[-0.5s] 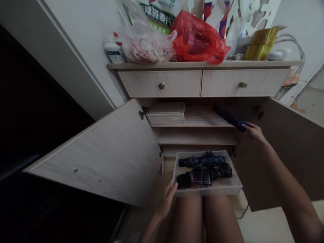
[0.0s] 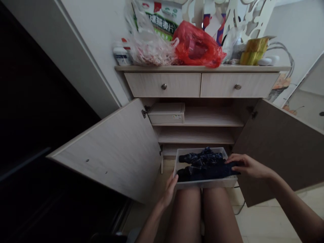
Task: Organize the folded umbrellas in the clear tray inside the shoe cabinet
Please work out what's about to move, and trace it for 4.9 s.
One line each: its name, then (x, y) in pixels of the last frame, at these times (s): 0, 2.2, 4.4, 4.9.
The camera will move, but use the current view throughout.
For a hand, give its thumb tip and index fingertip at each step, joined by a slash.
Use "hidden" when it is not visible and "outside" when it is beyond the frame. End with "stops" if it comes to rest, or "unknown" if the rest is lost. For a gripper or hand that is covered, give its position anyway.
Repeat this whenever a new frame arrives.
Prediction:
clear plastic tray: (205, 169) (229, 154) hidden hidden
white storage box: (167, 113) (172, 124) (196, 117) (196, 115)
navy blue folded umbrella: (213, 172) (234, 161) hidden hidden
black plaid folded umbrella: (188, 174) (227, 151) hidden hidden
blue plaid folded umbrella: (201, 158) (230, 142) hidden hidden
left hand: (178, 174)/(180, 167) (151, 130)/(154, 130) (179, 114)/(180, 118) (183, 123)/(178, 120)
right hand: (230, 168)/(225, 164) (252, 157)/(248, 157) (209, 116)/(209, 117) (212, 123)/(213, 123)

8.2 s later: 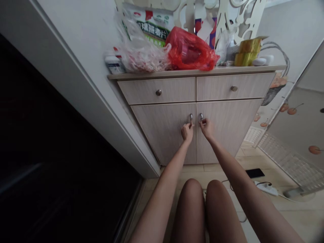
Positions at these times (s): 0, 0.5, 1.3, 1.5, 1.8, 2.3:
left hand: (193, 125)/(193, 127) (193, 124)/(194, 125) (180, 133)/(180, 123) (184, 129)/(186, 122) (187, 131)/(187, 122) (192, 123)/(192, 121)
right hand: (200, 121)/(201, 123) (199, 120)/(201, 122) (213, 132)/(212, 118) (212, 131)/(211, 117) (211, 132)/(210, 118) (201, 123)/(201, 120)

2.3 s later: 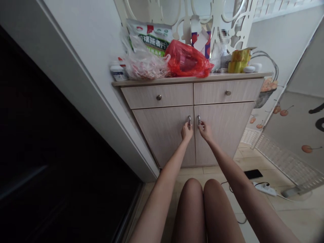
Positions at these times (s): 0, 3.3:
light wood cabinet door: (167, 135) (112, 163)
light wood cabinet door: (222, 134) (239, 137)
left hand: (191, 126)/(190, 124) (167, 125)/(165, 122)
right hand: (199, 125)/(199, 123) (187, 125)/(187, 123)

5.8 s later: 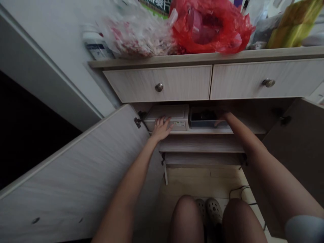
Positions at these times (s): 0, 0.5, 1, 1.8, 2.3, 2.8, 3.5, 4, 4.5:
light wood cabinet door: (94, 182) (94, 182) (94, 182) (94, 182) (104, 178) (134, 173) (173, 144) (171, 138) (170, 136)
light wood cabinet door: (291, 159) (291, 159) (291, 159) (291, 159) hidden hidden (248, 147) (246, 139) (245, 139)
left hand: (172, 125)/(170, 118) (172, 125)/(170, 118) (172, 124)/(170, 118) (169, 126)/(166, 116) outside (91, 224)/(95, 209) (202, 138)/(202, 137) (204, 129)/(204, 129) (203, 127)/(203, 125)
right hand: (211, 109)/(214, 107) (217, 111)/(217, 100) unknown

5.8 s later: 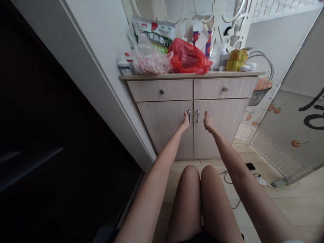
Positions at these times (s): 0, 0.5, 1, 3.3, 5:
clear plastic tray: (197, 114) (197, 114) (197, 114) (197, 114) (201, 161)

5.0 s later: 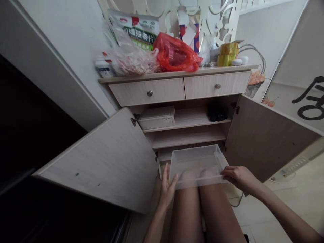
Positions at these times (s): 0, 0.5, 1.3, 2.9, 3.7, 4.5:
navy blue folded umbrella: hidden hidden (211, 128) (196, 157) (194, 158) (191, 157)
black plaid folded umbrella: hidden hidden (215, 113) (213, 116) (195, 171) (192, 169)
right hand: (225, 176)/(221, 176) (209, 118)/(212, 117) (226, 134)/(226, 131) (219, 120)/(218, 120) (219, 164)/(209, 161) (213, 162)/(209, 159)

